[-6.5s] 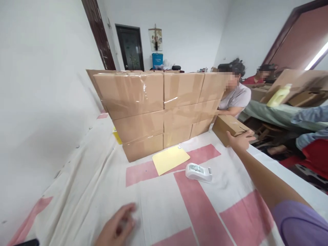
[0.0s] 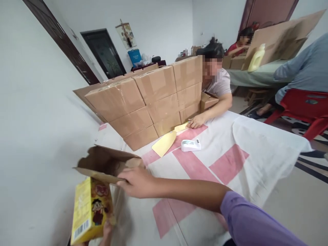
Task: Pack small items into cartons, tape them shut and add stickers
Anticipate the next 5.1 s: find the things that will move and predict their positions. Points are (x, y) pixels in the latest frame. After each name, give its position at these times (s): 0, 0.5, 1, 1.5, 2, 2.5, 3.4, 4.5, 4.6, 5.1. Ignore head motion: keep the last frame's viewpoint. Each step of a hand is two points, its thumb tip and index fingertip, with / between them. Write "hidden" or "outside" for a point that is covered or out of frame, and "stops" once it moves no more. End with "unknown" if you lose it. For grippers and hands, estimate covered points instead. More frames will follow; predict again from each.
open brown carton: (109, 166) (152, 166) (157, 174) (166, 203) (162, 200) (161, 198) (161, 199) (157, 195) (157, 197) (158, 194)
yellow snack box: hidden (127, 210) (91, 188) (144, 173) (155, 194) (163, 186) hidden (154, 182) stops
right hand: (117, 182)/(124, 185) (177, 169)/(171, 166) (179, 180)/(173, 168) (199, 177)/(198, 171) (194, 171)/(197, 169) (192, 170)/(195, 169) (191, 169)/(195, 169) (191, 176)/(184, 171) (190, 178)/(181, 174) (185, 179)/(178, 172)

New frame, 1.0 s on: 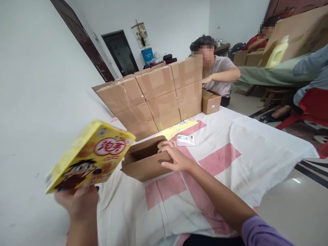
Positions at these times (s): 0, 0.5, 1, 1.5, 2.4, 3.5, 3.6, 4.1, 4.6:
open brown carton: (147, 160) (150, 182) (148, 181) stops
yellow snack box: (91, 157) (133, 156) (142, 174) (149, 169) hidden (144, 166) stops
left hand: (98, 175)/(84, 161) (125, 174)/(118, 156) (129, 180)/(133, 167) (141, 175)/(146, 172) unknown
right hand: (161, 164)/(158, 155) (174, 161)/(177, 158) (173, 157)/(177, 157) (172, 157)/(176, 157) (172, 156)/(175, 157) (170, 161)/(165, 157) (169, 163)/(163, 159) (165, 164)/(161, 158) (165, 166)/(160, 159)

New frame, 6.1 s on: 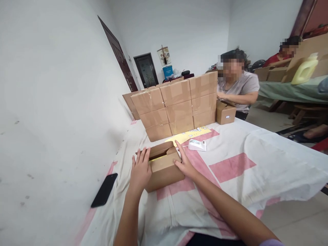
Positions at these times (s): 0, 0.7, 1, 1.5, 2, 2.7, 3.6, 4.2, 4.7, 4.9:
left hand: (146, 164)/(148, 149) (176, 162)/(162, 152) (216, 171)/(214, 153) (210, 161)/(206, 149) (206, 160)/(204, 148) (207, 160)/(205, 149) (204, 159)/(203, 147) (204, 159)/(204, 148) (206, 159)/(206, 149) (206, 160)/(206, 150)
right hand: (174, 161)/(175, 142) (202, 142)/(202, 143) (200, 139)/(202, 142) (198, 142)/(201, 144) (196, 142)/(200, 144) (196, 141)/(200, 143) (200, 140)/(204, 144) (201, 142)/(207, 146) (203, 143)/(211, 145) (203, 143)/(211, 145)

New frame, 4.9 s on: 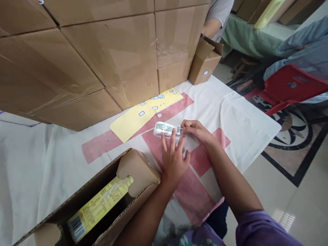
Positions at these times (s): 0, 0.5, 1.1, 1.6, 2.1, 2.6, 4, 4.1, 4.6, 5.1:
left hand: (185, 151)/(185, 137) (185, 150)/(184, 136) (184, 147)/(183, 135) (184, 145)/(183, 138) (182, 145)/(180, 139) (178, 142)/(179, 129) (178, 144)/(179, 132) (178, 144)/(179, 132) (178, 142)/(175, 129) (177, 142)/(177, 129)
right hand: (182, 130)/(194, 130) (181, 130)/(193, 131) (181, 130)/(192, 132) (182, 130)/(193, 131) (182, 131)/(193, 131) (182, 130)/(192, 131) (182, 129)/(192, 130) (182, 129)/(192, 130) (182, 130)/(190, 132) (183, 131)/(187, 134)

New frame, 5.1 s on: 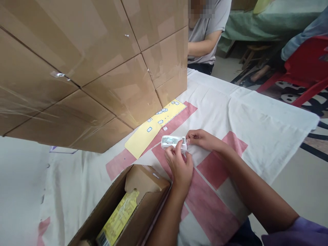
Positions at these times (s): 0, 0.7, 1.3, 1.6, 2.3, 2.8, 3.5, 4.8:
open brown carton: (126, 208) (126, 208) (126, 208) (126, 208) (148, 211) (174, 213) (163, 228) (161, 223)
strip of clear tape: hidden (188, 141) (188, 140) (184, 141) (146, 188) (125, 214) (118, 217) (109, 241)
left hand: (185, 154)/(182, 141) (185, 153)/(180, 140) (198, 181)/(203, 172) outside/(73, 245) (112, 229)/(118, 199) (151, 241)/(139, 203) (123, 218)/(120, 207) (102, 236)/(105, 239)
right hand: (187, 142)/(192, 144) (188, 143)/(197, 144) (191, 137)/(192, 141) (186, 141)/(186, 144) (146, 187)/(149, 194) (122, 215)/(128, 221) (119, 215)/(125, 219) outside

